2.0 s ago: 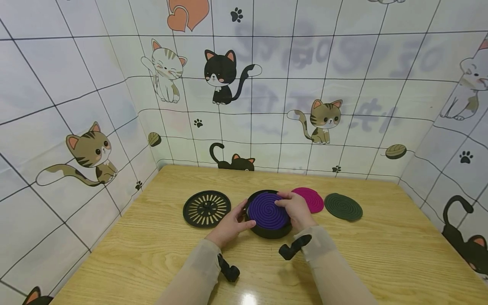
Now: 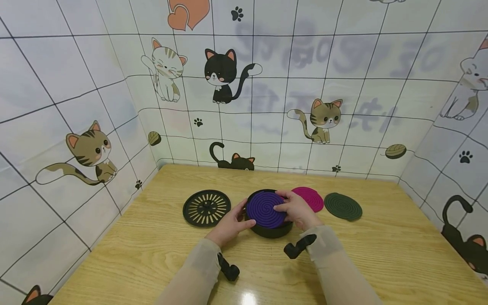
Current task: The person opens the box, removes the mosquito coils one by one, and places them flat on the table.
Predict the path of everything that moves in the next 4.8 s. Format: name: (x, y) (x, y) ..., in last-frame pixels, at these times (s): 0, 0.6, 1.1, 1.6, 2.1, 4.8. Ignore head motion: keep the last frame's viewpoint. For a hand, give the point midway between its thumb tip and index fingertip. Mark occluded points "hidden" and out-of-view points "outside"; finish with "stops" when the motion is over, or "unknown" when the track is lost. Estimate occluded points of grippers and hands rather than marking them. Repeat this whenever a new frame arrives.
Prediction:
purple mosquito coil: (268, 209) (267, 209) (269, 205) (283, 198) (311, 195) hidden
right hand: (278, 200) (277, 200) (280, 198) (294, 192) (323, 190) unknown

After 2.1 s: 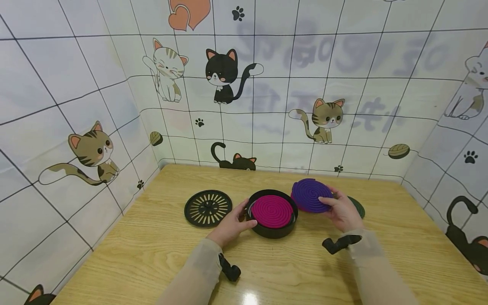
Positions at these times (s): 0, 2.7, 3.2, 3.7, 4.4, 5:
purple mosquito coil: (313, 196) hidden (384, 212) stops

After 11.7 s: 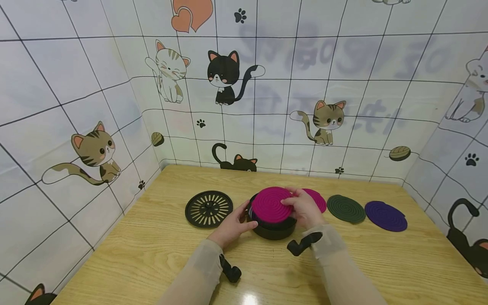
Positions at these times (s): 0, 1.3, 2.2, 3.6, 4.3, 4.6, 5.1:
magenta mosquito coil: (273, 204) (314, 208) (324, 228) (319, 235) stops
right hand: (287, 194) (327, 199) (335, 219) (337, 223) (340, 218) (334, 211) (311, 198)

